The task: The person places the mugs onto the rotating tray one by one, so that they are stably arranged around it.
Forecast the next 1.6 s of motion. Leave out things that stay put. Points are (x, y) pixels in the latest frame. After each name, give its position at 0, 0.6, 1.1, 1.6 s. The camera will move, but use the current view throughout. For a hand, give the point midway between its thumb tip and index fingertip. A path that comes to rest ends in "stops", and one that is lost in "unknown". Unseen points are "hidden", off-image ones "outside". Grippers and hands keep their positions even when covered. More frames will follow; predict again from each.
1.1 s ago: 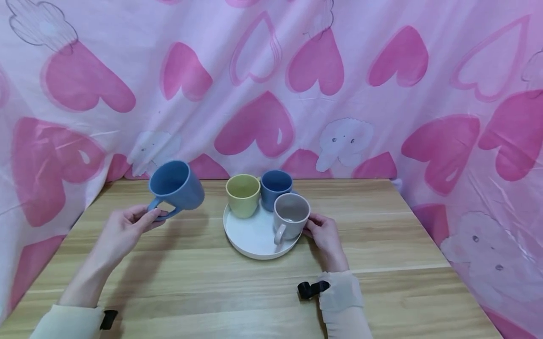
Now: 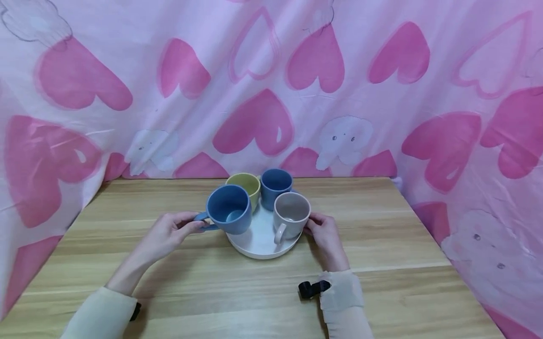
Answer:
light blue mug: (229, 209) (244, 215) (252, 224) (257, 227)
left hand: (204, 222) (219, 222) (228, 221) (235, 221)

